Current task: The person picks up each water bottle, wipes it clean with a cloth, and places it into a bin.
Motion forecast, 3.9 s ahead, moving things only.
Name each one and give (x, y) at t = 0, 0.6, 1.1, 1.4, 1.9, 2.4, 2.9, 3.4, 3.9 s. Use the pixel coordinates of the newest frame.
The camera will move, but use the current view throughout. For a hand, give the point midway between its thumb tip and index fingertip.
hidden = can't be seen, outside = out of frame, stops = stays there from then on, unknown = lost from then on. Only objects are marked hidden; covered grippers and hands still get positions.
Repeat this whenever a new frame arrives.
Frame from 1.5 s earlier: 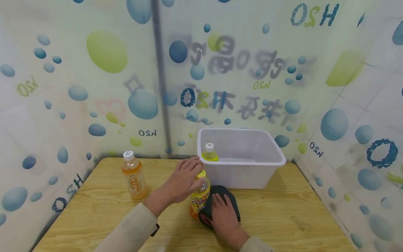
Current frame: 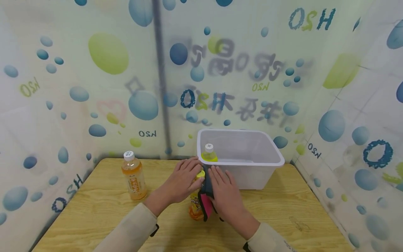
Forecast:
dark gray and pink cloth: (208, 194) (211, 204) (216, 204) (214, 203) (215, 207) (211, 199) (206, 193) (208, 195) (209, 197)
right hand: (206, 184) (209, 198) (207, 211) (208, 209) (213, 199) (211, 188) (204, 182) (204, 185) (208, 188)

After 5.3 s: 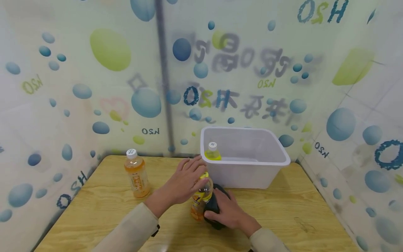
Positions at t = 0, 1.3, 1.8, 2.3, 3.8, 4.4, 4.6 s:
dark gray and pink cloth: (215, 206) (213, 207) (211, 192) (215, 202) (208, 191) (213, 201) (212, 204)
right hand: (202, 200) (206, 196) (204, 180) (208, 192) (202, 179) (207, 190) (205, 198)

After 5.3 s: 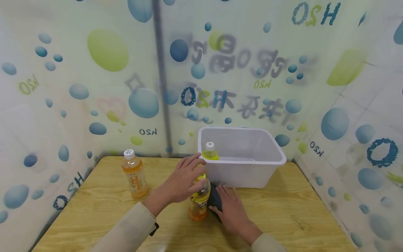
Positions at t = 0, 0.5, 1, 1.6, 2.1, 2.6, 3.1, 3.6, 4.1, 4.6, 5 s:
dark gray and pink cloth: (215, 201) (217, 193) (207, 192) (208, 204) (209, 205) (207, 190) (210, 195) (211, 203) (221, 197) (261, 201) (250, 212)
right hand: (210, 197) (213, 183) (200, 182) (203, 200) (203, 201) (203, 180) (206, 187) (203, 206) (224, 192) (259, 196) (228, 218)

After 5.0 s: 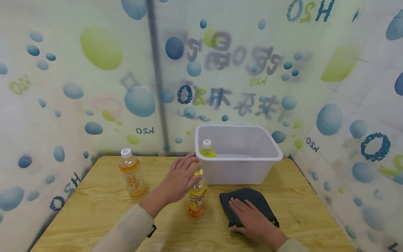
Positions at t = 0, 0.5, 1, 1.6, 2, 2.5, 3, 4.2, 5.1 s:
yellow-capped bottle with yellow label: (197, 195) (198, 195) (200, 195) (211, 159) (224, 135) (225, 137) (224, 147) (224, 150) (224, 151)
left hand: (198, 172) (199, 173) (203, 173) (205, 132) (217, 111) (225, 118) (222, 134) (219, 144) (165, 139)
right hand: (226, 215) (234, 201) (266, 155) (267, 151) (266, 153) (263, 154) (263, 154) (263, 153) (269, 159)

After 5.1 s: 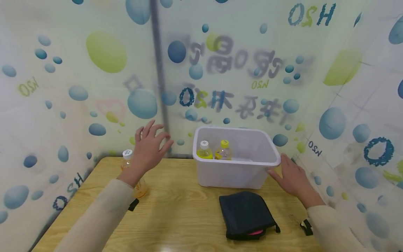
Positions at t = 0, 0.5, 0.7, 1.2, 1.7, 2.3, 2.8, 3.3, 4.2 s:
dark gray and pink cloth: (246, 215) (246, 215) (246, 215) (246, 215) (246, 214) (246, 213) (245, 211) (231, 203) (220, 198)
white-capped orange drink bottle: (137, 183) (137, 183) (137, 183) (137, 176) (136, 173) (134, 173) (133, 176) (153, 180) (192, 193)
left hand: (167, 141) (135, 144) (129, 147) (129, 150) (127, 149) (126, 151) (130, 154) (155, 161) (199, 174)
right hand: (270, 162) (271, 181) (257, 190) (227, 215) (222, 221) (219, 216) (222, 211) (223, 196) (219, 187)

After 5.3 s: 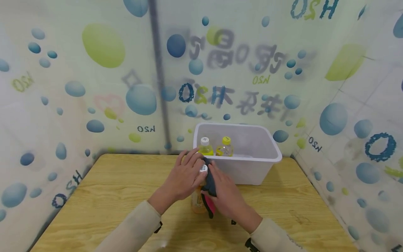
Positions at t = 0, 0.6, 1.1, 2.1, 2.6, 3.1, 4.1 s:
dark gray and pink cloth: (210, 187) (211, 188) (221, 203) (210, 189) (207, 189) (218, 199) (206, 187)
right hand: (202, 178) (205, 181) (203, 201) (206, 181) (201, 178) (202, 200) (201, 176)

